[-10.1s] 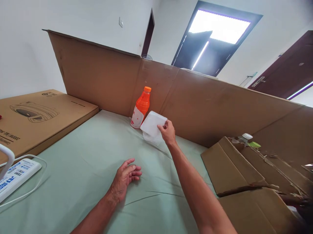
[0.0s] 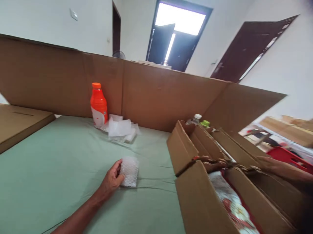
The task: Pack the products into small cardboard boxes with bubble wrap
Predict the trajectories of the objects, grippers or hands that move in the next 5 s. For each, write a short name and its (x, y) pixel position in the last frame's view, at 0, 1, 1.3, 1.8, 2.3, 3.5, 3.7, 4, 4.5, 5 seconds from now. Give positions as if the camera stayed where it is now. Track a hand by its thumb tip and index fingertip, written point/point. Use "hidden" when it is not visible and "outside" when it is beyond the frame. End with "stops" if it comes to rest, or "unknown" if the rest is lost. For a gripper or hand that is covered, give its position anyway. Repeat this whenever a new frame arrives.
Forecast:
cardboard box with white and blue snack bags: (218, 203) (218, 203) (218, 203) (218, 203) (218, 203) (218, 203) (218, 203) (218, 203) (214, 231) (118, 220)
long bubble wrap strip: (130, 172) (127, 158) (106, 153) (108, 152) (109, 154) (122, 130) stops
white bubble wrap sheet: hidden (200, 101) (122, 108) (106, 123) (101, 123) hidden hidden hidden hidden hidden
left hand: (125, 174)/(125, 160) (114, 163)/(119, 148) (95, 158)/(96, 145) (96, 156)/(96, 144) (97, 157)/(98, 144) (97, 156)/(99, 147) (98, 158)/(101, 150) (103, 169)/(107, 159) outside/(120, 222) outside/(64, 212)

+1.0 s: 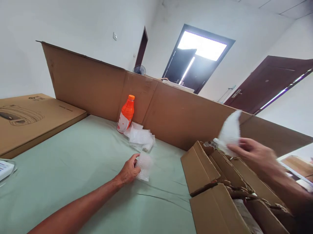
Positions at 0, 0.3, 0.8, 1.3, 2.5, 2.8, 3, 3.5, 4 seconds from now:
cardboard box with white and blue snack bags: (223, 211) (223, 211) (223, 211) (223, 211) (223, 211) (223, 211) (223, 211) outside (138, 218)
long bubble wrap strip: (144, 166) (125, 157) (126, 156) (129, 158) (141, 139) stops
white bubble wrap sheet: (230, 132) (151, 120) (130, 130) (130, 129) hidden hidden hidden hidden hidden
left hand: (137, 169)/(140, 155) (120, 159)/(120, 148) (120, 158)/(120, 147) (123, 159)/(123, 147) (122, 158)/(123, 151) (122, 160)/(123, 153) (125, 171)/(128, 163) outside/(138, 226) outside/(97, 201)
right hand: (216, 140)/(218, 140) (151, 130)/(151, 128) (126, 133)/(129, 131) (127, 155)/(131, 150) (133, 147)/(134, 142) (148, 194)/(147, 182) outside/(220, 216) outside outside

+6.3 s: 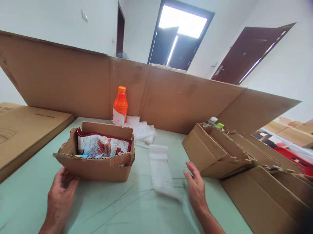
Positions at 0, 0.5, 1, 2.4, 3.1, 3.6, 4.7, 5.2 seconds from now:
cardboard box with white and blue snack bags: (99, 156) (102, 154) (110, 142) (110, 142) (110, 142) (110, 142) (110, 142) (115, 142)
long bubble wrap strip: (160, 170) (160, 170) (160, 170) (152, 218) (145, 219) (143, 215) outside (161, 215)
left hand: (78, 174)/(70, 165) (77, 174)/(70, 163) (86, 174)/(80, 156) outside/(146, 233) outside outside outside/(129, 206) (106, 146)/(112, 144)
right hand: (181, 167)/(180, 161) (124, 175)/(127, 157) (155, 183)/(147, 170) (182, 220)/(174, 206) outside outside outside/(155, 233) (170, 216)/(165, 209)

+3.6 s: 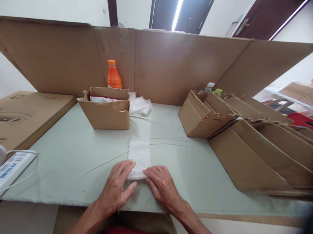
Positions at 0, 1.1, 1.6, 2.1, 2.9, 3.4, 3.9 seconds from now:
cardboard box with white and blue snack bags: (107, 109) (107, 109) (112, 109) (114, 138) (111, 138) (118, 142) (125, 132)
long bubble wrap strip: (139, 159) (141, 173) (153, 160) (174, 120) (110, 139) stops
left hand: (131, 179)/(135, 164) (129, 167)/(125, 150) (102, 108)/(107, 107) (84, 155)/(98, 149) (78, 157)/(84, 148) (84, 158)/(75, 145) (103, 159)/(86, 140)
right hand: (148, 179)/(142, 175) (145, 168)/(144, 165) (156, 156)/(155, 154) (164, 121)/(163, 119) (111, 134)/(112, 134) (140, 156)/(140, 146) (147, 141)/(149, 131)

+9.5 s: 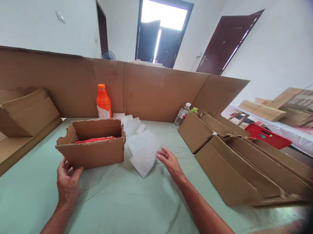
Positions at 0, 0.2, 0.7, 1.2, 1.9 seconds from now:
rectangular bubble wrap sheet: (144, 160) (144, 163) (152, 172) (165, 149) (158, 160)
square bubble wrap sheet: (142, 143) (139, 148) (139, 148) (139, 148) (138, 130)
right hand: (157, 153)/(158, 148) (157, 143)/(156, 142) (157, 154)/(162, 159) (172, 169)/(168, 168) (145, 130)/(143, 134)

